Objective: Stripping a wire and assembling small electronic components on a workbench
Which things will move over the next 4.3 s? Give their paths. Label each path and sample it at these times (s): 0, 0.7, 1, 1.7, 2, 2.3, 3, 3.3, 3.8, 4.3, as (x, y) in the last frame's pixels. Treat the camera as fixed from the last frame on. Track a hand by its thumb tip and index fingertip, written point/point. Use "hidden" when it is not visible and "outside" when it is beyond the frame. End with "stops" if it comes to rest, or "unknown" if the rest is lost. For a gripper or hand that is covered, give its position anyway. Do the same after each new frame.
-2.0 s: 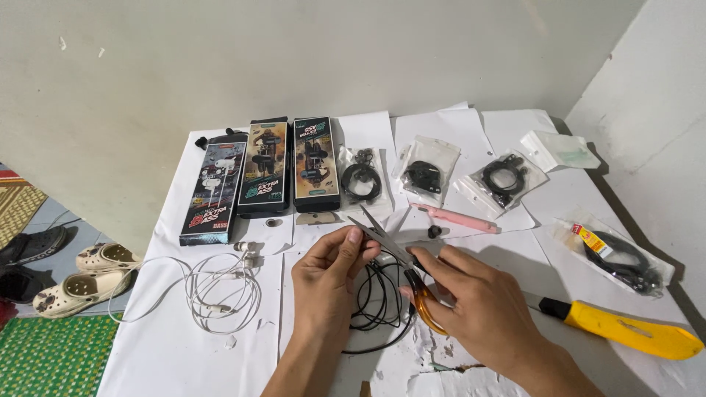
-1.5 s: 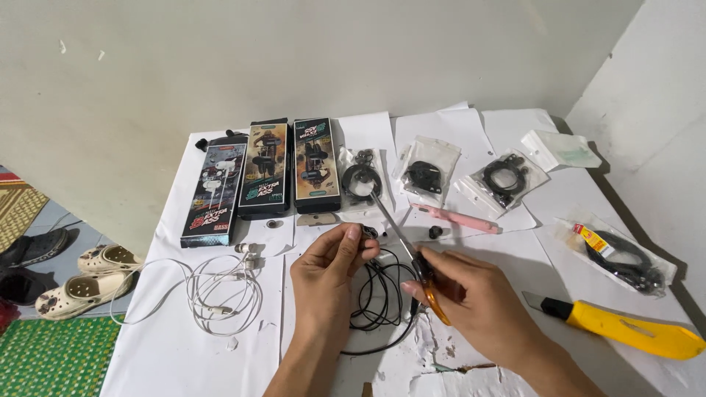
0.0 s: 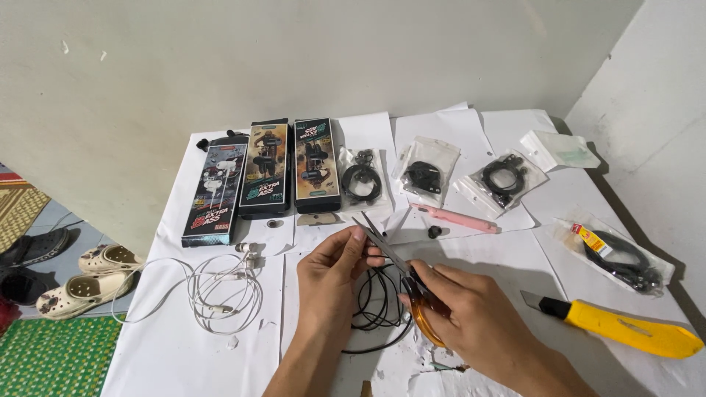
orange-handled scissors: (406, 271) (404, 270) (402, 269) (435, 245) (412, 254) (410, 254) (415, 264) (414, 256) (410, 260) (419, 255)
left hand: (361, 235)/(367, 231) (361, 236)/(369, 230) (364, 237)/(371, 237) (362, 232)/(369, 227) (363, 232)/(370, 228) (363, 235)/(369, 229) (363, 231)/(373, 232) (360, 231)/(372, 228) (364, 238)/(371, 234) (378, 245)/(383, 235)
right hand: (407, 305)/(409, 258) (402, 303)/(407, 254) (402, 302)/(408, 255) (424, 281)/(431, 238) (408, 300)/(413, 239) (411, 298)/(417, 237) (408, 304)/(409, 243) (413, 294)/(418, 237) (413, 299)/(413, 240) (419, 291)/(420, 241)

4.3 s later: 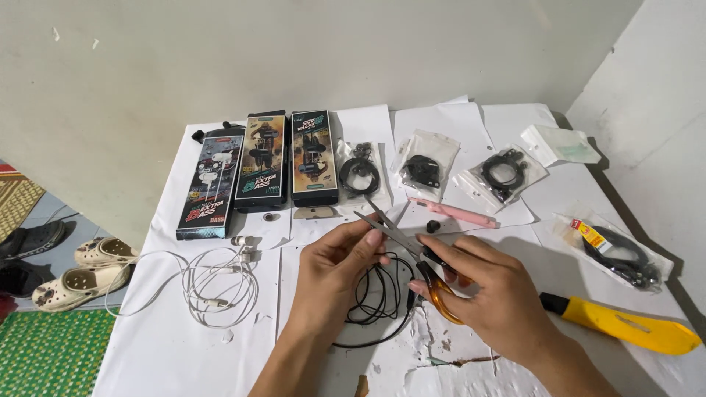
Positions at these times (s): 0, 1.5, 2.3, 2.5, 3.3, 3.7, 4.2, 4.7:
right hand: (417, 286)/(418, 236) (413, 293)/(420, 245) (408, 283)/(417, 231) (410, 283)/(416, 234) (405, 293)/(411, 242) (403, 293)/(410, 247) (410, 289)/(415, 247) (400, 290)/(410, 236)

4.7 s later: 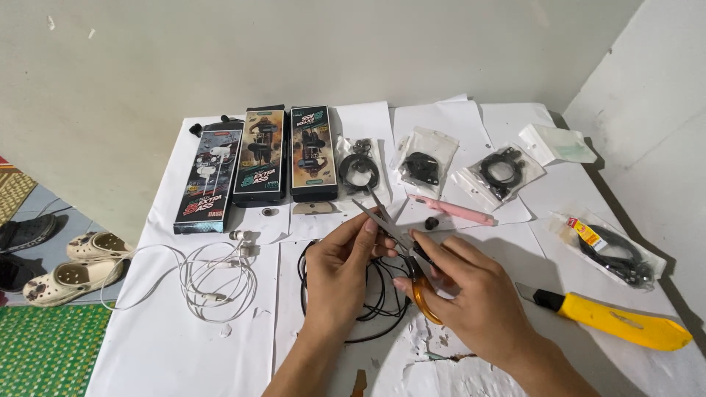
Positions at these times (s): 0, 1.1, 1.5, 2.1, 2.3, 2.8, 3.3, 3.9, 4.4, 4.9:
orange-handled scissors: (407, 245) (411, 247) (410, 249) (409, 248) (409, 253) (427, 239) (418, 244) (415, 251) (414, 261) (409, 262)
left hand: (373, 225)/(384, 212) (375, 226)/(383, 213) (379, 229)/(387, 221) (377, 230)/(385, 221) (378, 229)/(386, 221) (381, 228)/(380, 205) (384, 231)/(388, 219) (380, 232)/(391, 232) (379, 229)/(377, 219) (372, 221)/(375, 215)
right hand: (400, 285)/(410, 232) (401, 285)/(410, 232) (402, 289)/(410, 235) (400, 292)/(409, 237) (405, 290)/(415, 240) (413, 277)/(419, 235) (412, 282)/(420, 227) (411, 285)/(420, 240) (399, 288)/(415, 272) (395, 285)/(398, 274)

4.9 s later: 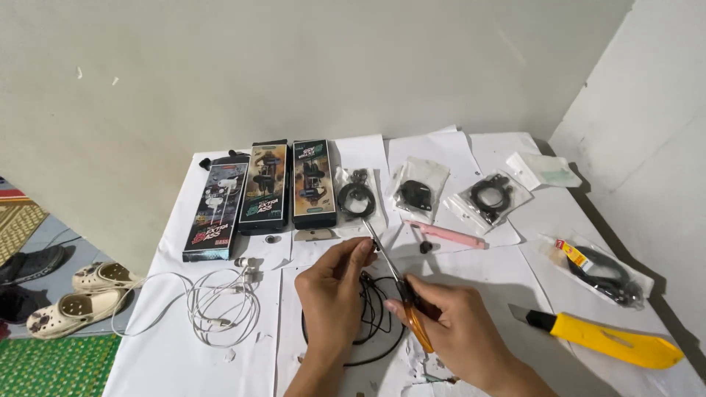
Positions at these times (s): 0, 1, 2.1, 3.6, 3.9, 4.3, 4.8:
orange-handled scissors: (402, 286) (400, 280) (413, 281) (475, 248) (501, 258) stops
small black earbud piece: (426, 247) (426, 247) (426, 247) (426, 247) (425, 248) (412, 259) (393, 252)
left hand: (365, 247)/(369, 241) (347, 239)/(359, 239) (352, 239)/(362, 242) (353, 250)/(348, 237) (372, 262)/(371, 250) (403, 274)/(408, 243) (392, 261)/(398, 249)
right hand: (389, 309)/(393, 298) (390, 322)/(394, 263) (405, 317)/(404, 263) (482, 270)/(486, 228) (425, 253)/(420, 243) (427, 265)/(414, 248) (441, 246)/(442, 237)

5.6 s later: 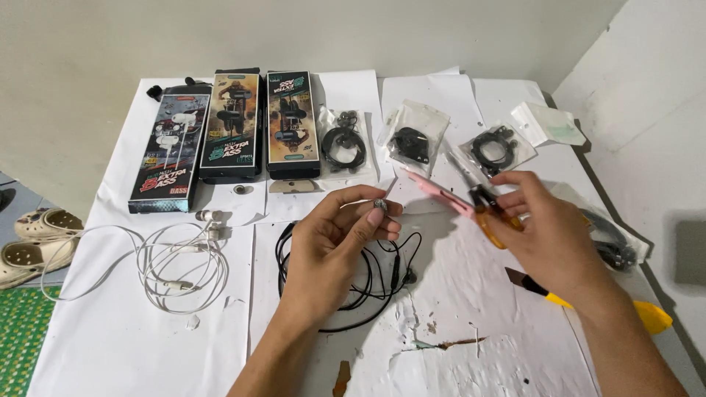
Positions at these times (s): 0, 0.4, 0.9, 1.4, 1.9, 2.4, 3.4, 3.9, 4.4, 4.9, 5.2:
orange-handled scissors: (480, 195) (448, 227) (411, 229) (406, 229) (406, 230) (401, 220) (386, 217) (388, 219) (390, 222) stops
small black earbud piece: (381, 205) (378, 203) (377, 207) (377, 207) (378, 208) (380, 209) (352, 191) (354, 195) (357, 198) stops
left hand: (376, 214)/(383, 195) (376, 214)/(380, 196) (371, 215)/(369, 213) (372, 212)/(368, 213) (377, 212)/(373, 214) (376, 212)/(374, 206) (351, 196)/(350, 183) (351, 201)/(349, 193) (355, 204)/(349, 207) (357, 207)/(350, 210) (358, 209)/(356, 209)
right hand: (480, 222)/(491, 188) (428, 273)/(429, 198) (402, 280)/(403, 220) (395, 268)/(408, 221) (396, 265)/(405, 210) (393, 257)/(405, 211) (376, 252)/(388, 204) (380, 250)/(389, 202) (393, 252)/(396, 204) (389, 253)/(394, 203) (390, 257)/(394, 201)

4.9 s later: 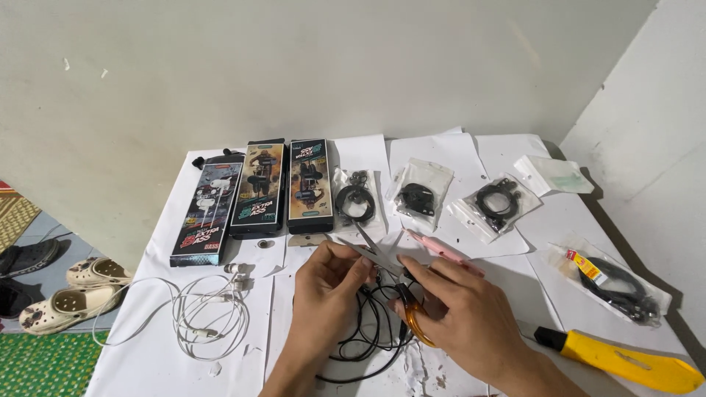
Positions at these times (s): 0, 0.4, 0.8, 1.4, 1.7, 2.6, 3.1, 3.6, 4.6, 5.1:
left hand: (367, 260)/(360, 263) (368, 262)/(366, 262) (368, 263)/(360, 263) (369, 263)/(363, 266) (371, 263)/(364, 265) (376, 263)/(367, 270) (375, 265)/(370, 264) (368, 260)/(376, 259) (367, 262)/(365, 265) (377, 265)/(377, 258)

